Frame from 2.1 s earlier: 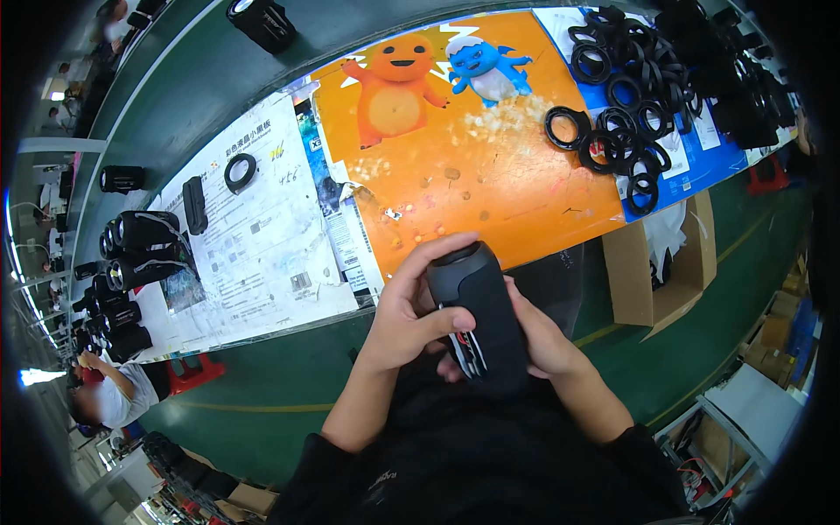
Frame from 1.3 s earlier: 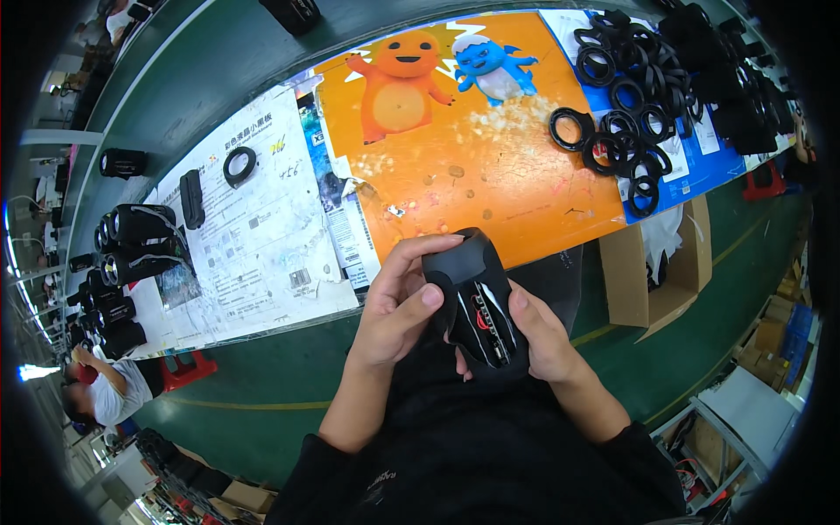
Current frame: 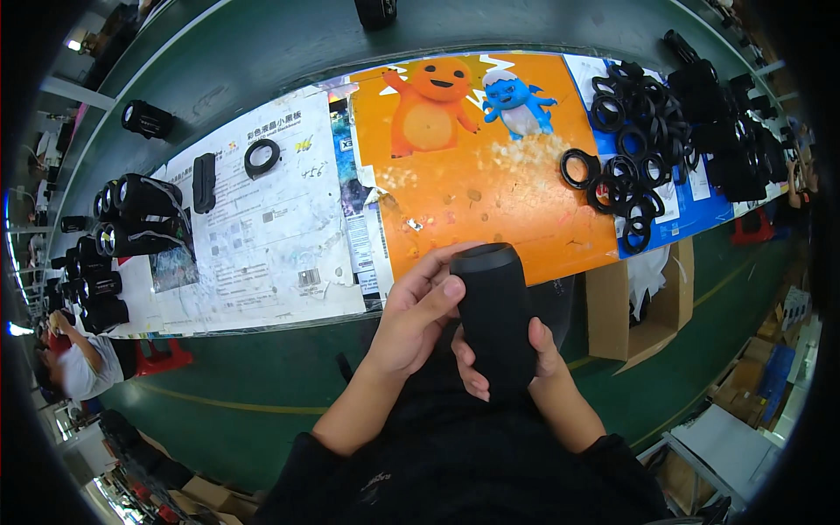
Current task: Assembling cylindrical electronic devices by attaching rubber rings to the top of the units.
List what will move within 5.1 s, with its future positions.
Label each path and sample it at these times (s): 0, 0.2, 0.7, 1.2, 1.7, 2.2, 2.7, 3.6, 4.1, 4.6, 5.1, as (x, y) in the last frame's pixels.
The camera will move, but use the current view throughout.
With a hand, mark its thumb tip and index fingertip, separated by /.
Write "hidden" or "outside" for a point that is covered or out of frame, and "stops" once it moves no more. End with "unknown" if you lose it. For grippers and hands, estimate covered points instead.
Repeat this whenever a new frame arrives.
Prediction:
black cylindrical speaker: (495, 319) (501, 325) (464, 283) (483, 253) (500, 253) (487, 258) (491, 263) (471, 251) (464, 253) (435, 253) (425, 247)
left hand: (457, 277)/(472, 244) (454, 272)/(485, 248) (386, 236)/(452, 212) (424, 295)/(402, 217) (444, 306)/(429, 227) (434, 284)/(421, 235) (444, 301)/(421, 220) (444, 276)/(422, 199) (424, 232)/(412, 206) (406, 217)/(386, 203) (383, 207)/(390, 190)
right hand: (547, 317)/(455, 317) (553, 302)/(457, 325) (455, 356)/(495, 255) (516, 293)/(556, 216) (542, 289)/(566, 210) (518, 302)/(554, 236) (508, 304)/(543, 246) (533, 251)/(497, 255) (500, 250)/(443, 279) (478, 247)/(427, 285) (472, 242)/(418, 274)

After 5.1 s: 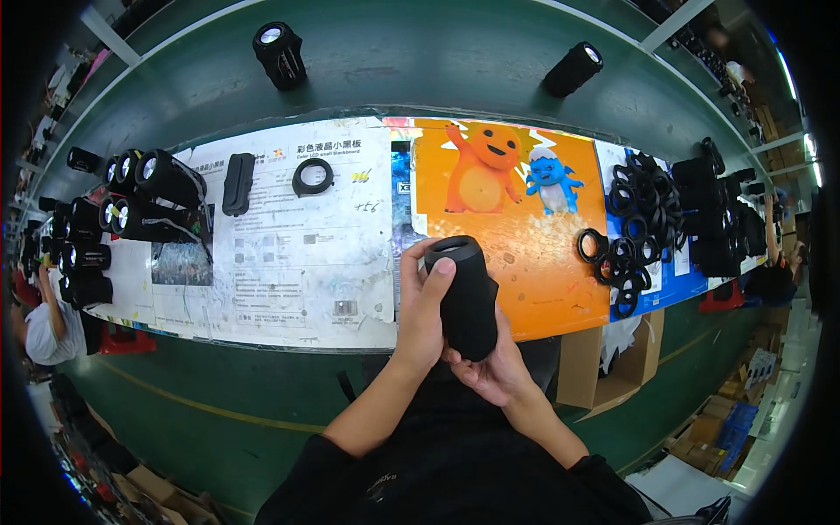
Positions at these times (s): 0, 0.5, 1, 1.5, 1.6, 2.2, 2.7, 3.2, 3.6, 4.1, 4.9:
black cylindrical speaker: (463, 297) (480, 295) (486, 295) (488, 302) (486, 306) (504, 307) (510, 306) (538, 312) (563, 326) (564, 320) (572, 31)
left hand: (443, 259)/(441, 241) (443, 268)/(454, 238) (449, 272)/(452, 237) (459, 275)/(456, 238) (455, 275)/(453, 240) (475, 266)/(468, 238) (480, 276)/(470, 235) (495, 295)/(474, 240) (488, 291)/(477, 245) (506, 304)/(487, 247) (471, 198)/(474, 164)
right hand: (499, 296)/(447, 318) (501, 297)/(449, 324) (502, 298)/(449, 325) (498, 300)/(451, 330) (498, 302)/(448, 332) (509, 305)/(452, 332) (513, 308)/(455, 336) (526, 329)/(497, 281) (481, 358)/(503, 280) (491, 360)/(501, 288) (535, 54)/(523, 25)

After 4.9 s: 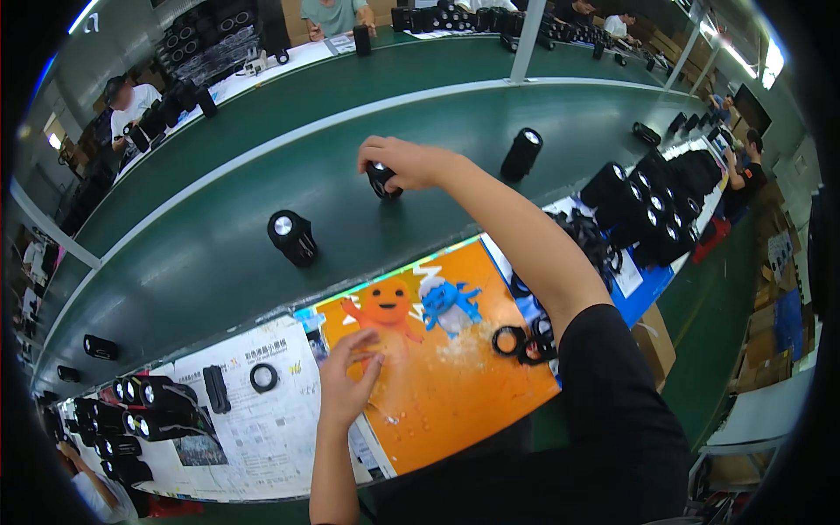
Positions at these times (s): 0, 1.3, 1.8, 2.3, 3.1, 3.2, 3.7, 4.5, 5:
black cylindrical speaker: (383, 180) (364, 199) stops
black cylindrical speaker: (521, 154) (354, 315) (346, 339) (350, 341) (345, 340) (344, 340) (341, 343) (382, 339) (386, 345)
black rubber ring: (508, 340) (508, 340) (508, 340) (508, 340) (508, 340) (508, 340) (508, 340) (456, 328) (454, 338)
left hand: (377, 357)/(368, 330) (327, 327)/(331, 285) (343, 343)/(334, 307) (331, 345)/(326, 303) (299, 344)/(307, 299) (312, 352)/(314, 296) (326, 334)/(335, 307) (352, 327)/(383, 304) (362, 364)/(387, 319)
right hand: (387, 190)/(364, 170) (353, 364)/(358, 315) (366, 372)/(363, 324) (367, 375)/(366, 326) (363, 371)/(366, 325) (359, 372)/(366, 325) (356, 381)/(361, 327) (463, 337)/(465, 328) (390, 399)/(411, 331)

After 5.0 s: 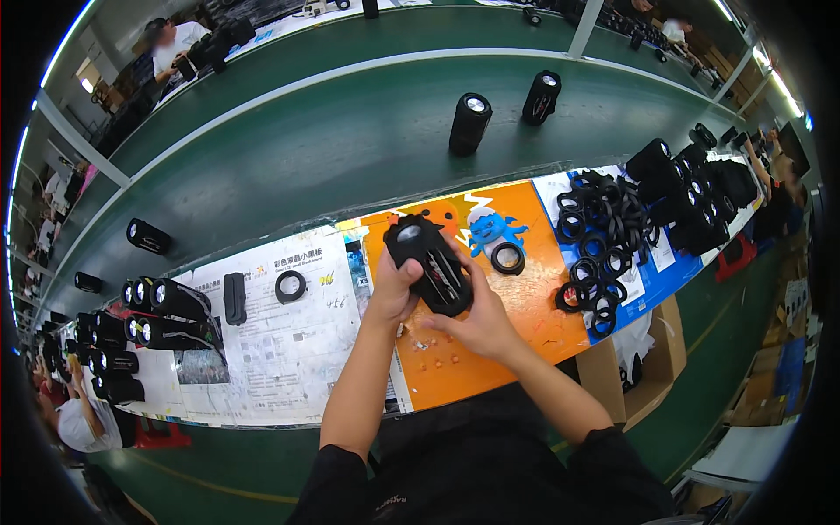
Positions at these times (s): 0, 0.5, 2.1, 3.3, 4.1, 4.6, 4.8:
black cylindrical speaker: (429, 265) (423, 274) (465, 287) (455, 289) (453, 290) stops
black rubber ring: (508, 259) (508, 259) (492, 238) (493, 244) (459, 257) (454, 264) (455, 278)
left hand: (413, 263)/(439, 232) (409, 261)/(437, 236) (476, 283)/(474, 253) (469, 301)/(473, 255) (472, 298)/(475, 248) (464, 299)/(470, 250) (461, 292)/(460, 255)
right hand: (426, 319)/(456, 255) (424, 322)/(440, 280) (513, 255)/(508, 242) (512, 258)/(508, 244) (488, 280)/(459, 259) (476, 289)/(446, 266) (465, 304)/(434, 269)

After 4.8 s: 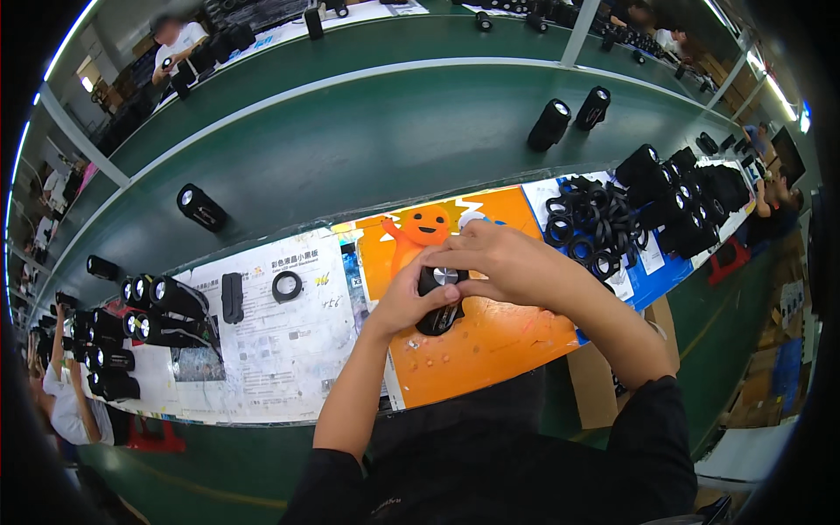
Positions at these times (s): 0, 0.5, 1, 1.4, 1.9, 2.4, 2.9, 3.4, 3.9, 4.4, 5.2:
black cylindrical speaker: (440, 293) (433, 305) (401, 281) (398, 189) (432, 141) stops
black cylindrical speaker: (549, 125) (549, 125) (549, 125) (549, 125) (549, 125) (525, 135) (389, 229) (392, 241) (370, 254) (376, 251) (384, 251)
black rubber ring: (444, 272) (430, 294) (364, 253) (417, 170) (434, 114) stops
left hand: (451, 291)/(452, 256) (443, 311)/(445, 272) (350, 251)/(402, 244) (361, 237)/(379, 218) (392, 252)/(398, 250) (419, 261)/(417, 246) (371, 253)/(378, 220) (402, 268)/(387, 227) (361, 270)/(372, 232) (371, 269)/(385, 234) (377, 266)/(386, 236)
right hand: (455, 301)/(425, 268) (437, 246)/(455, 270) (451, 282)/(439, 279) (412, 172)/(421, 160) (515, 98)/(525, 77) (531, 169)/(531, 139) (385, 287)/(393, 228) (395, 300)/(398, 257) (387, 308)/(395, 261) (388, 311)/(393, 269) (389, 309)/(396, 270)

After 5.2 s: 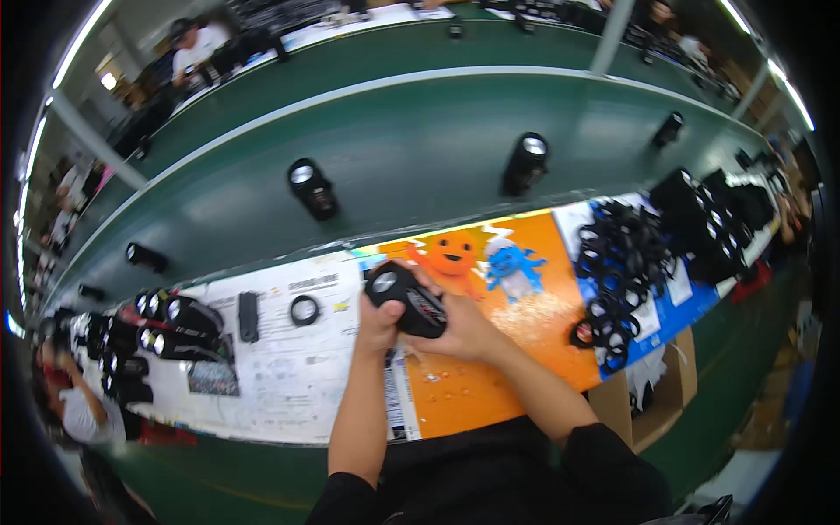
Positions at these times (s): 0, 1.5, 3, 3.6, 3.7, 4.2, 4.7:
black cylindrical speaker: (407, 301) (439, 310) (448, 327) (443, 319) (442, 320) (442, 318) (436, 325)
black rubber ring: hidden (505, 310) (468, 298) (459, 287) (458, 288) (455, 288) (447, 303)
left hand: (399, 304)/(410, 267) (428, 286)/(457, 264) (467, 320)/(469, 274) (448, 309)/(465, 269) (447, 309)/(465, 268) (447, 309)/(464, 269) (453, 326)/(460, 288)
right hand: (410, 342)/(419, 300) (525, 314)/(513, 300) (483, 325)/(478, 307) (474, 315)/(467, 298) (474, 314)/(465, 298) (471, 317)/(445, 298) (477, 288)/(466, 261)

